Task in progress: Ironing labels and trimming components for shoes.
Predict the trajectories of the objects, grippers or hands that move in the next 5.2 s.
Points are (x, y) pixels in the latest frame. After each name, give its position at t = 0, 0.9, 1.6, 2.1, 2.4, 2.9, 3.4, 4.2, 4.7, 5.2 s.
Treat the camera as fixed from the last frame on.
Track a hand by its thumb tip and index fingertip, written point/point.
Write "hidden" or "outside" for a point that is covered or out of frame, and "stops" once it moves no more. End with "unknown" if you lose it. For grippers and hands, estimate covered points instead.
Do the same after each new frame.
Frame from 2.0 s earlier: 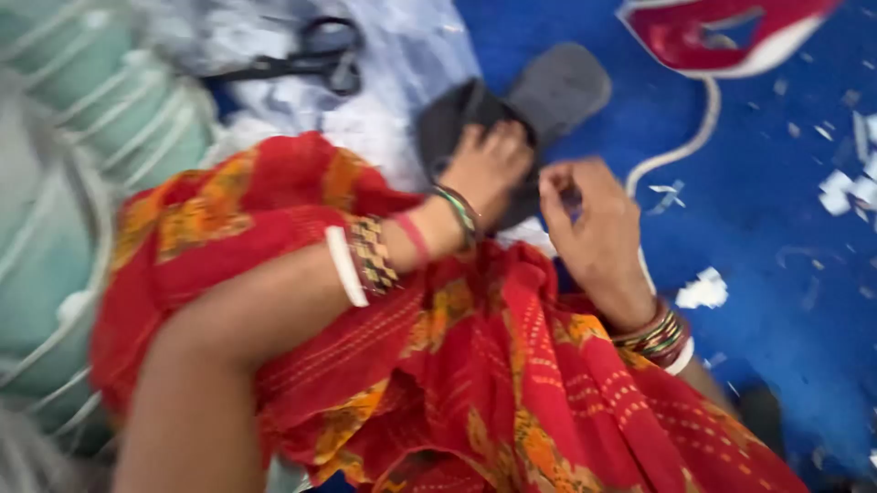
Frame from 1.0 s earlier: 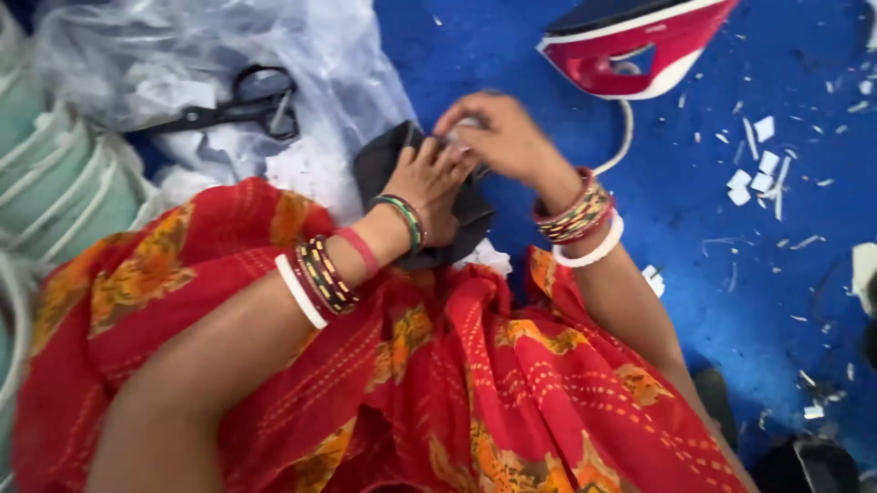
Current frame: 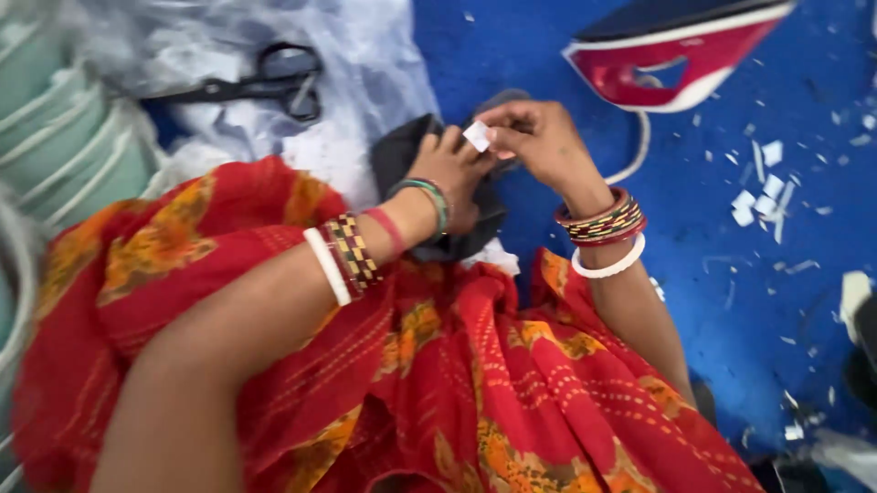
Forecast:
red and white electric iron: (671, 52) (671, 52) (601, 109) (582, 93) (569, 86) (563, 96) (560, 90) (655, 79) stops
black shoe upper with grey tongue: (441, 181) (453, 173) (455, 178) (448, 174) (447, 168) (448, 174) (447, 171) (490, 163) hidden hidden
small white label: (477, 136) (535, 115) (537, 112) (529, 119) hidden hidden hidden hidden hidden hidden
left hand: (468, 215)/(492, 160) (491, 203)/(521, 114) (505, 213)/(529, 118) (486, 189)/(503, 139) (494, 182)/(490, 170) (490, 188)/(491, 166) (459, 207)/(486, 152) (517, 134)/(533, 105) outside outside
right hand: (487, 135)/(476, 126) (596, 120)/(645, 121) (541, 115)/(587, 111) (528, 93)/(573, 91) (517, 88)/(568, 80) (511, 94)/(560, 89) (514, 91)/(559, 83) (635, 178)/(643, 133) (776, 147)/(772, 131) (605, 166)/(632, 104)

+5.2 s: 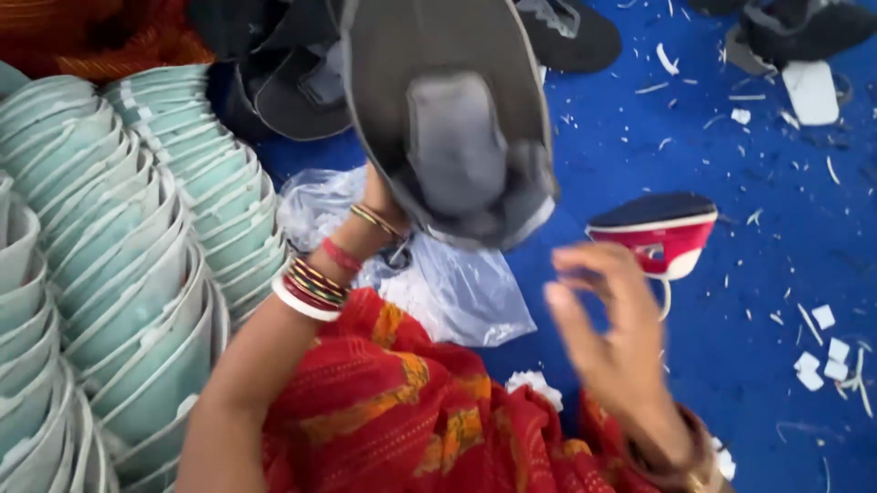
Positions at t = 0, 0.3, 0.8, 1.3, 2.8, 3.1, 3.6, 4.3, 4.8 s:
red and white electric iron: (655, 233) (655, 233) (655, 233) (655, 233) (655, 233) (655, 233) (593, 294) (578, 289) (592, 295)
black shoe upper with grey tongue: (449, 116) (512, 232) (535, 341) (524, 318) (490, 323) stops
small white label: hidden hidden hidden (741, 490) (555, 297) (557, 298) (553, 297) hidden hidden
left hand: (382, 130)/(429, 125) (456, 261)/(477, 267) (541, 359)/(575, 339) (520, 339)/(556, 324) (517, 339)/(549, 297) (522, 342)/(549, 298) (527, 347)/(550, 298) (525, 334)/(523, 318) (531, 351)/(511, 319)
right hand: (553, 289)/(565, 257) (486, 306)/(548, 247) (550, 319)/(550, 287) outside/(741, 477) (564, 296)/(572, 286) (661, 275)/(696, 268) (557, 294)/(594, 292) (543, 285)/(580, 280) (543, 296)/(581, 290)

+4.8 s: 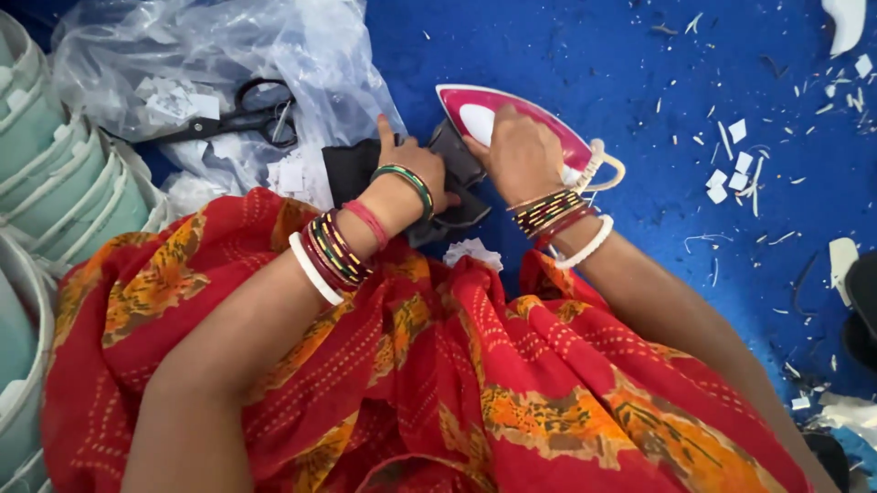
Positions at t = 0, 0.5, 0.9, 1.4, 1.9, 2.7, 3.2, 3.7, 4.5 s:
red and white electric iron: (515, 131) (498, 30) (548, 64) (583, 64) stops
black shoe upper with grey tongue: hidden hidden hidden hidden outside (348, 236) (406, 169) (407, 173) (402, 189)
small white label: hidden (472, 128) (460, 143) hidden hidden hidden hidden hidden hidden
small white label: hidden hidden hidden hidden hidden hidden hidden (632, 296) (507, 192)
left hand: (452, 205)/(426, 173) (450, 206)/(431, 160) (444, 208)/(450, 164) outside outside (397, 144)/(422, 106) (423, 176)/(427, 140) (427, 180)/(431, 144) (430, 199)/(437, 153)
right hand: (461, 139)/(503, 127) (522, 1)/(523, 14) (615, 81)/(590, 54) (724, 167)/(706, 116) (807, 245)/(770, 206) (355, 190)/(352, 164) (603, 237)/(604, 225) (622, 304)/(630, 301) (521, 191)/(515, 183)

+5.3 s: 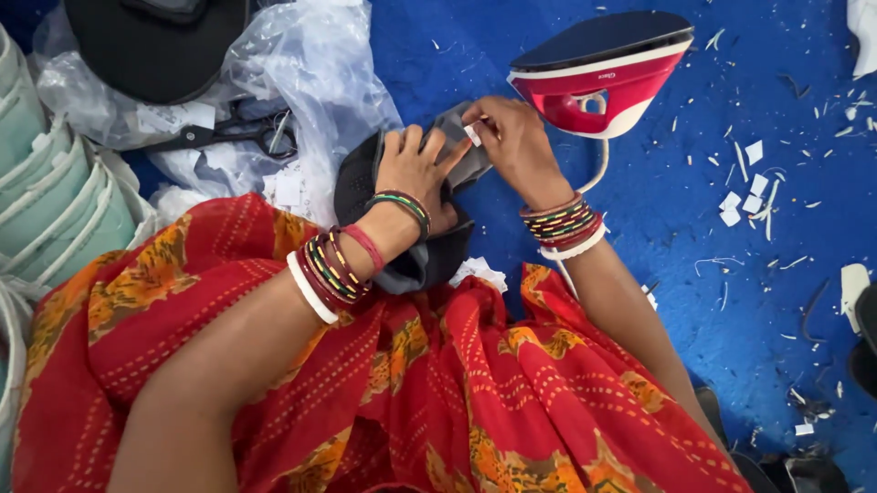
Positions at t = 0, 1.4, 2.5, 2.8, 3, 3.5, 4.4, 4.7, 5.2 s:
red and white electric iron: (600, 75) (525, 122) (513, 138) (490, 92) (513, 39) (592, 74) (602, 79) stops
black shoe upper with grey tongue: (158, 41) (158, 41) (158, 41) (158, 41) (158, 41) (158, 41) outside (419, 66) (469, 174)
left hand: (447, 215)/(465, 143) (458, 218)/(471, 142) (450, 202)/(447, 162) (448, 208)/(448, 165) (446, 204)/(443, 163) (440, 195)/(453, 174) outside outside (464, 191)/(471, 145)
right hand: (475, 125)/(471, 119) (479, 118)/(520, 113) (468, 142)/(509, 131) (461, 72)/(501, 61) (508, 6)/outside (650, 100)/(641, 68) outside (471, 93)/(494, 31) (511, 134)/(524, 104)

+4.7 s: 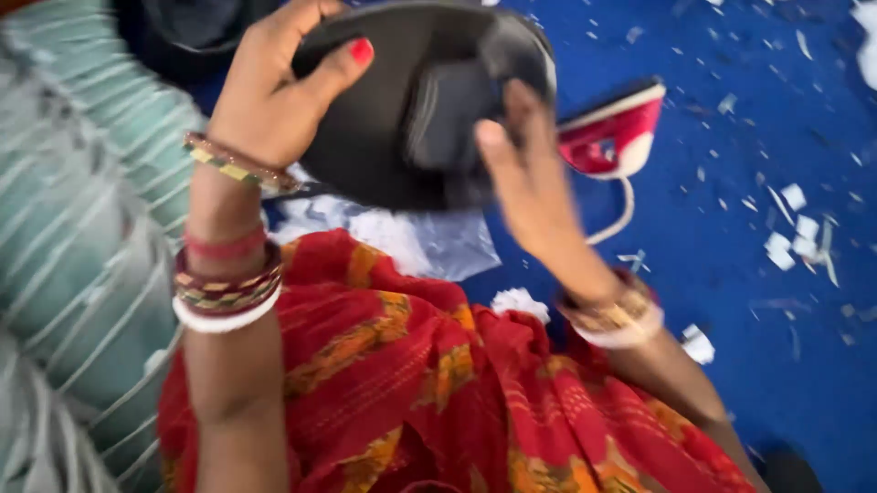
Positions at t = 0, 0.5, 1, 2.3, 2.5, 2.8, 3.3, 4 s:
red and white electric iron: (610, 133) (610, 133) (610, 133) (610, 133) (610, 133) (610, 133) (539, 162) (522, 165)
black shoe upper with grey tongue: (425, 107) (519, 199) (500, 206) (451, 215) (447, 215) (445, 221) (428, 225) (427, 226)
small white label: hidden hidden (710, 339) (516, 170) (515, 169) (518, 173) (509, 175) hidden
left hand: (364, 53)/(355, 24) (500, 221)/(506, 181) (504, 215)/(495, 181) (501, 226)/(509, 173) (503, 229)/(511, 172) (503, 226)/(510, 173) (495, 231)/(505, 177) (495, 228)/(486, 199)
right hand: (487, 132)/(507, 88) (541, 171)/(551, 145) (707, 342)/(719, 332) (522, 170)/(528, 165) (524, 172)/(528, 167) (593, 181)/(648, 171) (510, 152)/(550, 139) (495, 167)/(530, 153)

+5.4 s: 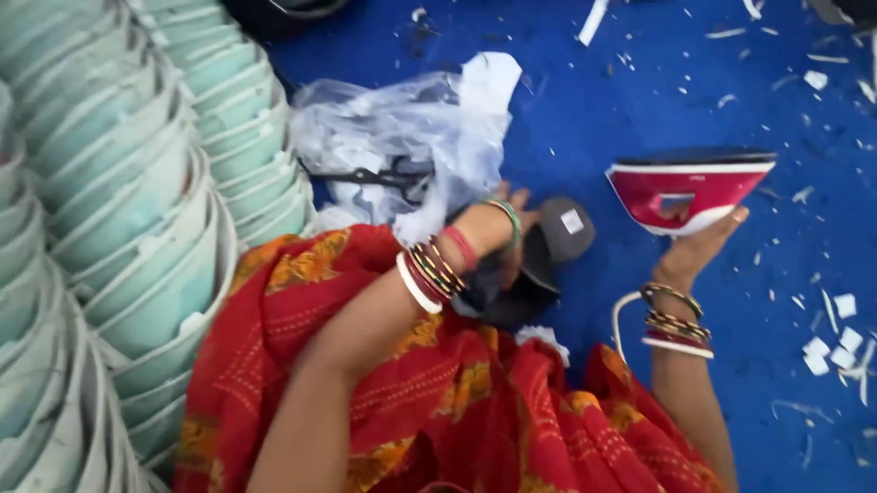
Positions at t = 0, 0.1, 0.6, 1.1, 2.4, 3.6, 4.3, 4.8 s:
black shoe upper with grey tongue: (288, 14) (288, 14) (288, 14) outside (501, 246) (503, 257) stops
left hand: (509, 287)/(539, 214) (529, 270)/(543, 227) (457, 36)/(461, 47) outside (515, 268)/(549, 249) (539, 278)/(549, 247) (549, 288)/(572, 229) (548, 290)/(569, 232)
right hand: (739, 222)/(721, 191) (734, 233)/(723, 201) (692, 317)/(704, 313) unknown

